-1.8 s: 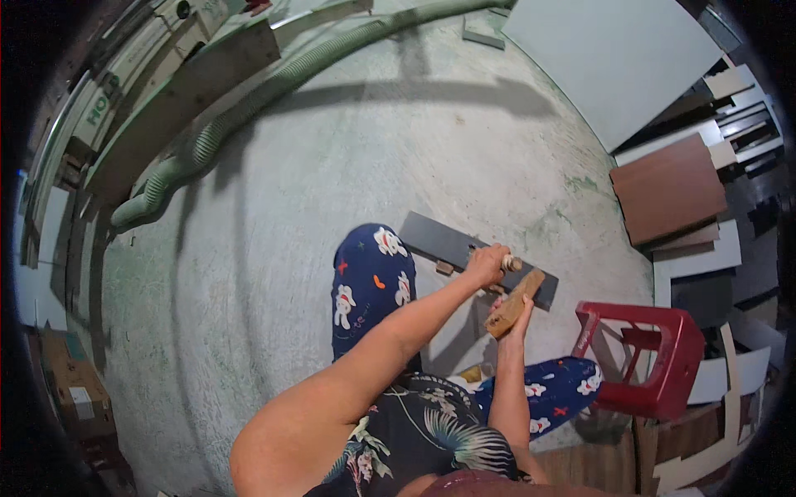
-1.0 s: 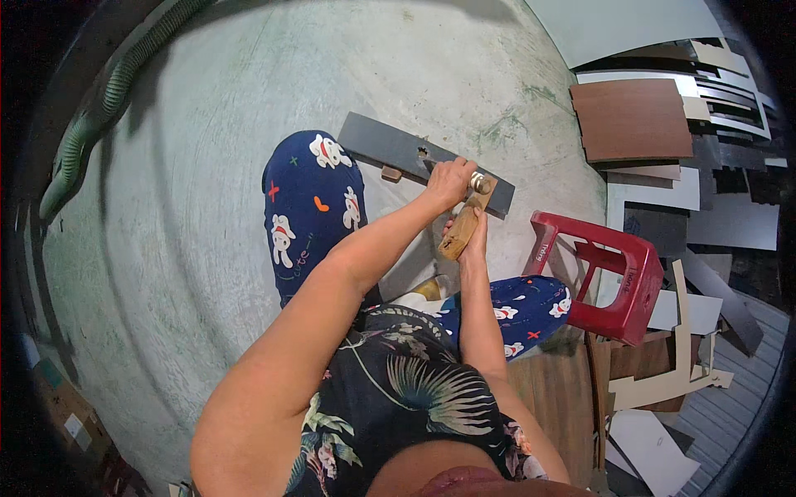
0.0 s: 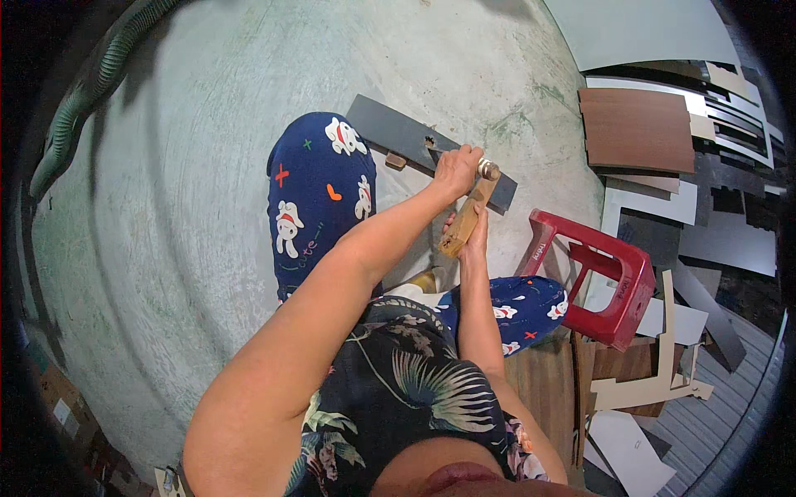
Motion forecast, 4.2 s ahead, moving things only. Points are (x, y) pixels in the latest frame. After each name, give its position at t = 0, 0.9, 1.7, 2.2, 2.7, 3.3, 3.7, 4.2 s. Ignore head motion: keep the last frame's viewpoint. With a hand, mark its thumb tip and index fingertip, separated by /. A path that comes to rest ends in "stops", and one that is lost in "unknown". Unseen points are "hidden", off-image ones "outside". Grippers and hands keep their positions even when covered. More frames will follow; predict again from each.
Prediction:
long wooden block: (470, 214) (493, 209) (497, 188) (508, 193) (505, 188) (507, 190) (506, 190) (489, 196)
left hand: (473, 165)/(474, 158) (472, 163)/(474, 155) (465, 162)/(469, 153) (469, 169)/(472, 155) (469, 166)/(474, 153) (468, 163)/(472, 149) (468, 159)/(468, 146) (464, 156)/(464, 141)
right hand: (478, 204)/(464, 205) (490, 209)/(480, 207) (473, 215)/(487, 202) (488, 214)/(494, 204) (484, 212)/(492, 200) (484, 214)/(493, 202) (485, 215)/(493, 202) (483, 207)/(477, 203)

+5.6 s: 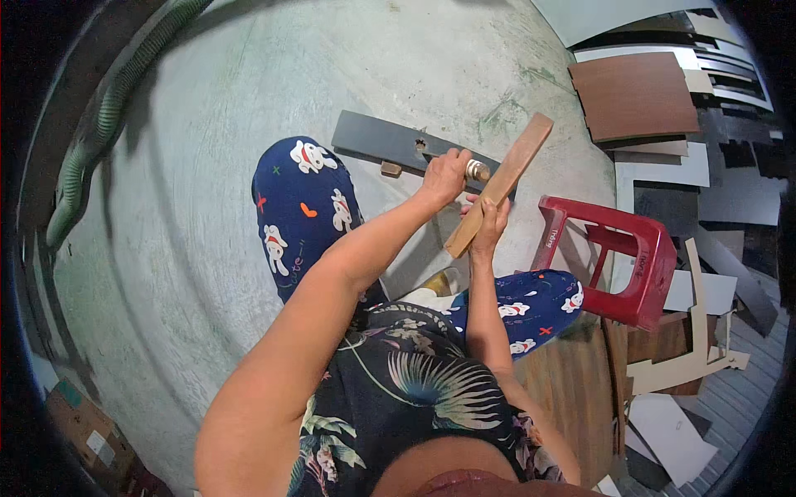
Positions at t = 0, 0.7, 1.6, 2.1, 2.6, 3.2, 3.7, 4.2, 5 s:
wooden-handled chisel: (456, 164) (448, 154) (445, 150) (443, 144) stops
long wooden block: (500, 184) (498, 184) (498, 183) (523, 177) (490, 177) (500, 177) (496, 178) (534, 174) (517, 178)
left hand: (461, 169)/(464, 160) (462, 164)/(465, 151) (460, 156)/(460, 147) (459, 154)/(457, 144) (457, 151)/(456, 142) (459, 151)/(458, 141) stops
right hand: (486, 198)/(489, 190) (483, 198)/(488, 193) (484, 199)/(487, 191) (488, 206)/(536, 183) (469, 210)/(505, 182) (477, 207)/(512, 180) (472, 210)/(509, 183) (496, 206)/(541, 180) (493, 208)/(530, 183)

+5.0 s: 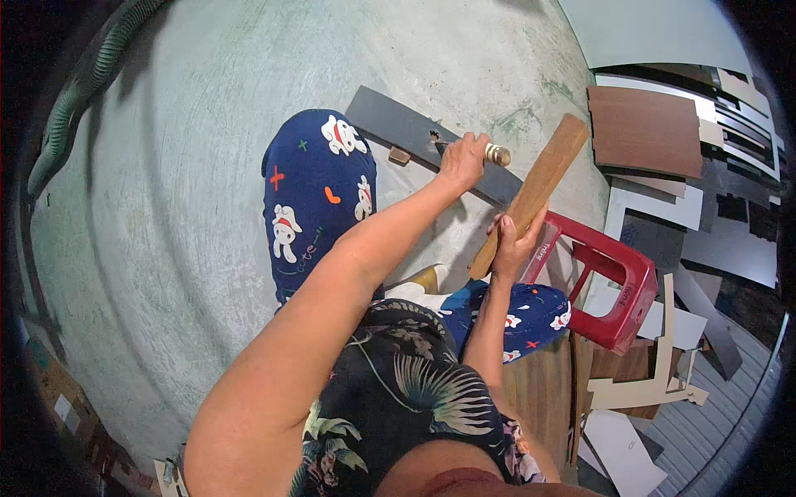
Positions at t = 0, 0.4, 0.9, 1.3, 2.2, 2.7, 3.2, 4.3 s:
wooden-handled chisel: (474, 149) (472, 148) (471, 150) (474, 151) (367, 136) stops
long wooden block: (532, 194) (536, 192) (513, 190) (522, 196) (463, 202) (476, 179) (480, 179) (476, 168)
left hand: (478, 154)/(482, 143) (473, 154)/(476, 141) (475, 157)/(478, 146) (477, 159)/(484, 148) (564, 199)/(566, 189) (544, 484)/(516, 479) (527, 467)/(535, 460) (565, 471)/(542, 467)
right hand: (504, 219)/(542, 201) (507, 217)/(543, 197) (494, 211)/(526, 191) (500, 212)/(531, 196) (456, 197)/(476, 191) (457, 182)/(491, 179) (464, 181)/(494, 180) (460, 170)/(481, 168)

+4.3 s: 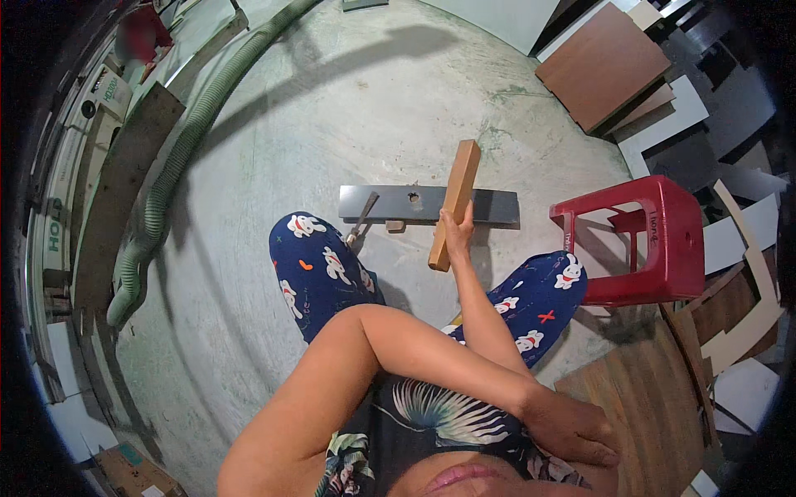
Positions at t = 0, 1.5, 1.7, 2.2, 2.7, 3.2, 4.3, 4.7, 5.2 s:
left hand: (611, 462)/(590, 465) (554, 447)/(582, 433) (551, 448)/(580, 429) (545, 450)/(577, 427) (549, 448)/(574, 423) (548, 447)/(585, 425) (553, 436)/(578, 427) (626, 442)/(606, 462) (608, 438)/(595, 455)

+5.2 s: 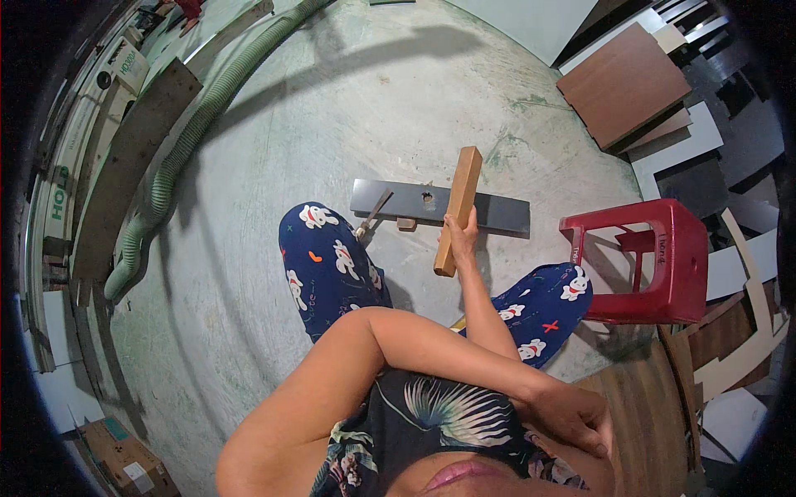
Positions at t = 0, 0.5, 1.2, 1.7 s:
left hand: (604, 453)/(589, 468) (586, 447)/(579, 451) (584, 445)/(592, 453) (568, 440)/(580, 440)

